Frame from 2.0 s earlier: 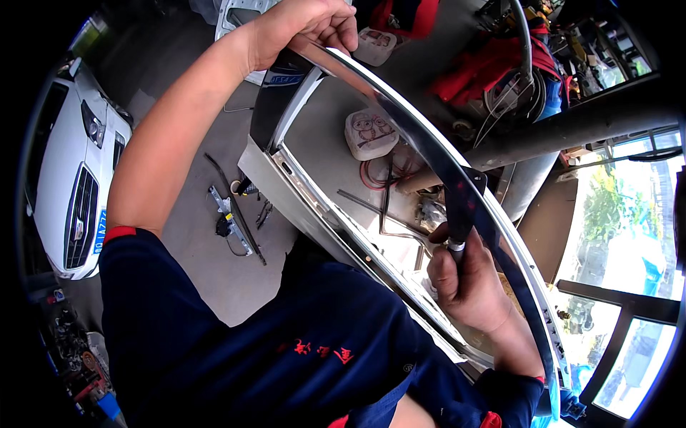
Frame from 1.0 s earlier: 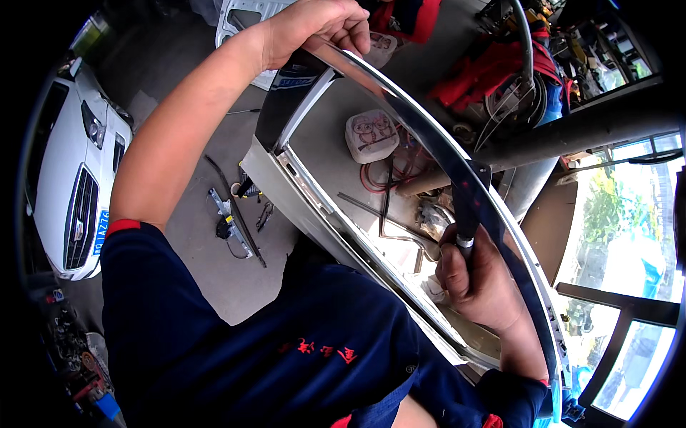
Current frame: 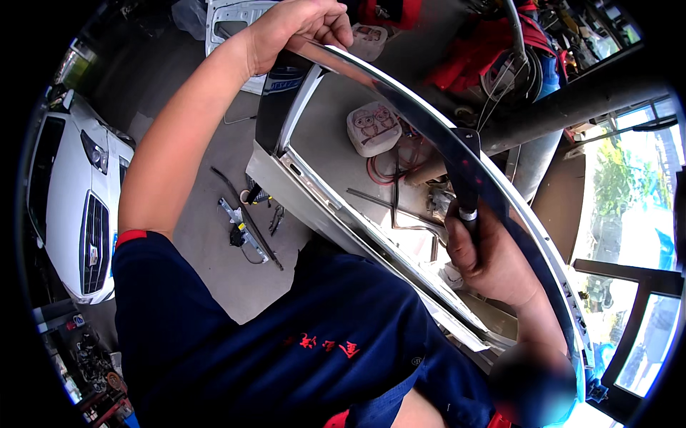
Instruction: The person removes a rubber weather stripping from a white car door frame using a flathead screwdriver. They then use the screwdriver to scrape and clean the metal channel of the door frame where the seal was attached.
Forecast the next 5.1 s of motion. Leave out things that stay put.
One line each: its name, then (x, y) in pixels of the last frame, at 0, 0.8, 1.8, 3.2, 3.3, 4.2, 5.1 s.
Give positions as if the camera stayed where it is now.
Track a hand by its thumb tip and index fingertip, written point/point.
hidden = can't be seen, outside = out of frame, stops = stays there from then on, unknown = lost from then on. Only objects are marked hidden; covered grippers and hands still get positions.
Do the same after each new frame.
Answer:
black-handled metal scraper: (467, 201) (447, 197) (452, 189) (442, 186) (434, 185) (426, 184) (455, 224)
chrome window trim strip: (459, 158) (462, 174) (456, 147) (461, 172) (457, 176) (452, 175) (445, 198)
white car door with black pillar: (354, 235) (365, 236) (347, 230) (364, 233) (362, 230) (356, 228) (387, 191)
left hand: (334, 9)/(340, 40) (353, 11)/(355, 44) (357, 12)/(361, 46) (352, 11)/(353, 43) (351, 12)/(352, 44) (346, 11)/(351, 44) (327, 32)/(345, 58)
right hand: (449, 225)/(451, 210) (433, 216)/(437, 192) (430, 213)/(436, 196) (432, 203)/(433, 174) (424, 203)/(425, 173) (413, 201)/(418, 193) (466, 246)/(451, 248)

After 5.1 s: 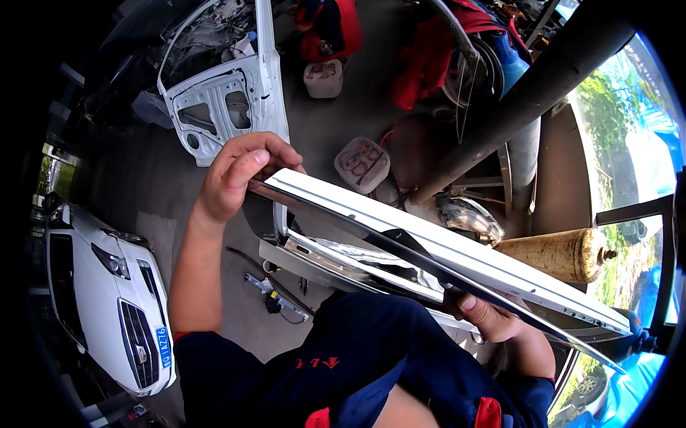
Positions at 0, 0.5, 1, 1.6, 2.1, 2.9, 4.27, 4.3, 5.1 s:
black-handled metal scraper: (446, 282) (450, 299) (430, 267) (444, 292) (434, 287) (424, 240) (447, 280) stops
chrome window trim strip: (429, 264) (414, 275) (412, 256) (421, 261) (417, 259) (440, 228) (433, 265) (433, 266) (426, 261)
white car door with black pillar: (375, 278) (370, 264) (367, 258) (373, 258) (364, 258) (364, 277) (369, 296) (369, 296) (367, 288)
left hand: (260, 152)/(290, 163) (253, 177)/(303, 179) (260, 165)/(312, 171) (267, 165)/(311, 176) (264, 167)/(309, 178) (277, 142)/(319, 156) (253, 153)/(288, 168) (253, 154)/(287, 168) (261, 157)/(299, 177)
right hand: (458, 303)/(449, 302) (457, 308)/(455, 310) (460, 296)/(462, 296) (445, 290)/(442, 274) (432, 288)/(432, 282) (419, 254)/(395, 253) (467, 310)/(448, 288) stops

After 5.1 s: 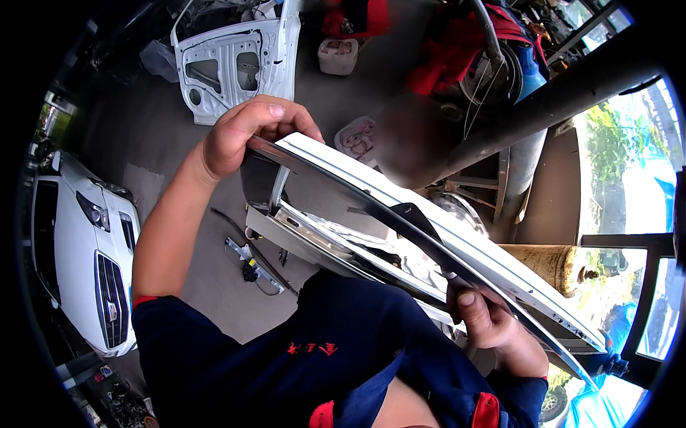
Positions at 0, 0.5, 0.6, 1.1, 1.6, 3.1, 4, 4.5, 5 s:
black-handled metal scraper: (448, 270) (435, 265) (427, 266) (451, 230) (450, 211) (467, 247) (485, 213) (485, 210) (465, 190)
chrome window trim strip: (429, 246) (423, 245) (420, 248) (470, 213) (474, 197) (461, 204) (460, 174) (478, 182) (482, 173)
white car door with black pillar: (364, 265) (367, 257) (363, 260) (372, 286) (362, 288) (284, 243) (344, 248) (347, 261) (388, 302)
left hand: (278, 112)/(311, 140) (277, 110)/(311, 141) (279, 106)/(310, 138) (297, 74)/(335, 114) (302, 64)/(336, 104) (396, 108)/(403, 140) (337, 72)/(374, 112) (334, 68)/(375, 105) (318, 58)/(359, 94)
right hand: (458, 299)/(447, 278) (439, 284)/(430, 254) (428, 284)/(424, 261) (445, 253)/(460, 225) (457, 252)/(473, 227) (456, 231)/(466, 232) (483, 228)/(491, 223) (505, 266)/(510, 240) (518, 254)/(498, 257)

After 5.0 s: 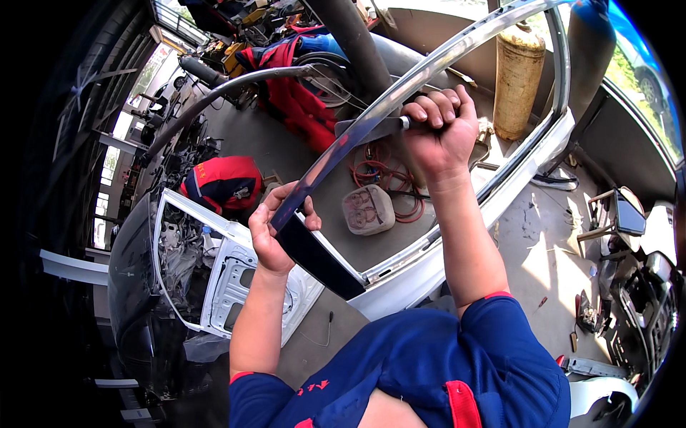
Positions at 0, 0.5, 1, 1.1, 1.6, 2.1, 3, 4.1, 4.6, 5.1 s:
black-handled metal scraper: (397, 124) (381, 128) (393, 132) (392, 137) (396, 134) (400, 126) (401, 141) (472, 74) (432, 93) hidden
chrome window trim strip: (384, 107) (380, 100) (399, 108) (397, 111) (396, 120) (388, 121) (392, 128) (311, 158) (301, 159) hidden
white car door with black pillar: (482, 219) (489, 214) (490, 202) (487, 201) (482, 192) (425, 234) (417, 246) (331, 248) (311, 245) (342, 265)
left hand: (259, 203)/(297, 184) (254, 203)/(290, 186) (262, 213)/(299, 194) (261, 214)/(298, 193) (259, 214)/(299, 196) (261, 207)/(300, 194) (259, 211)/(301, 195) (276, 159)/(307, 154) (285, 175)/(312, 155) (316, 182)/(347, 147)
right hand: (461, 86)/(458, 104) (449, 89)/(446, 115) (464, 88)/(466, 116) (463, 99)/(463, 127) (460, 86)/(466, 114) (461, 79)/(467, 108) (460, 97)/(466, 128) (480, 60)/(462, 45) (427, 75)/(421, 72) (467, 94)/(443, 86)

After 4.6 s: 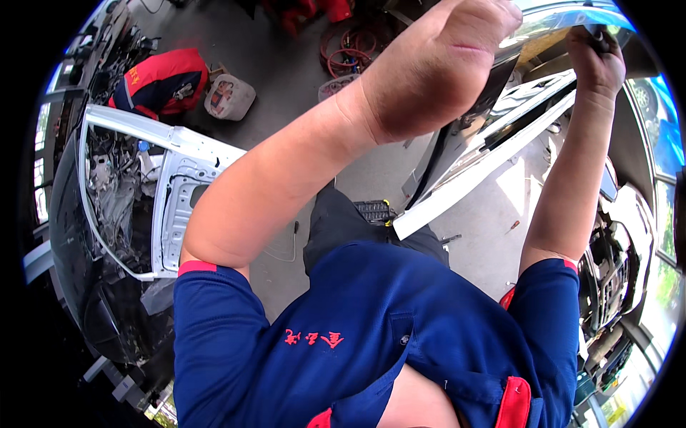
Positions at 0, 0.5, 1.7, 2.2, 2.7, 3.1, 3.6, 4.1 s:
black-handled metal scraper: (598, 37) hidden (586, 66) (592, 57) (599, 62) (602, 72) (605, 66) (589, 46)
chrome window trim strip: (552, 19) hidden (557, 72) (566, 86) (560, 97) (568, 88) (565, 90) (560, 80)
white car door with black pillar: (488, 160) (419, 180) (515, 69) (531, 76) (527, 88) (534, 80) (535, 81) (530, 72)
left hand: (513, 18)/(528, 14) (553, 64)/(535, 29) unknown
right hand: (601, 24)/(601, 19) (614, 59)/(600, 36) (605, 55)/(604, 56) (615, 75)/(612, 67) (613, 78)/(614, 76) (605, 75)/(606, 66) (609, 77)/(608, 66) (608, 54)/(607, 46)

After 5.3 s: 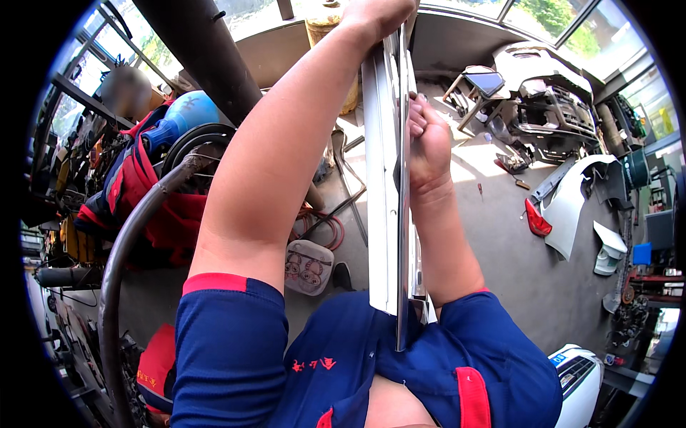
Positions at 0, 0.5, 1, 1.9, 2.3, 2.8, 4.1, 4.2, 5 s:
black-handled metal scraper: (398, 171) (405, 180) (408, 175) (411, 176) (409, 183) (379, 187) (403, 198) (404, 202) (406, 184)
chrome window trim strip: (405, 160) (412, 164) (419, 169) (422, 169) (420, 175) (383, 173) (415, 185) (415, 189) (417, 180)
white car door with black pillar: (383, 182) (388, 186) (395, 187) (397, 194) (394, 194) (363, 199) (390, 204) (391, 207) (392, 201)
left hand: outside/(399, 16) outside/(400, 14) (404, 1)/(394, 8) (398, 6)/(386, 6) outside/(385, 8) (385, 4)/(388, 17) stops
right hand: (421, 94)/(420, 98) (426, 84)/(424, 92) (421, 81)/(429, 102) (421, 102)/(425, 116) (424, 104)/(420, 111) (420, 110)/(414, 116) (421, 119)/(416, 124) (423, 112)/(418, 118) (422, 133)/(416, 137)

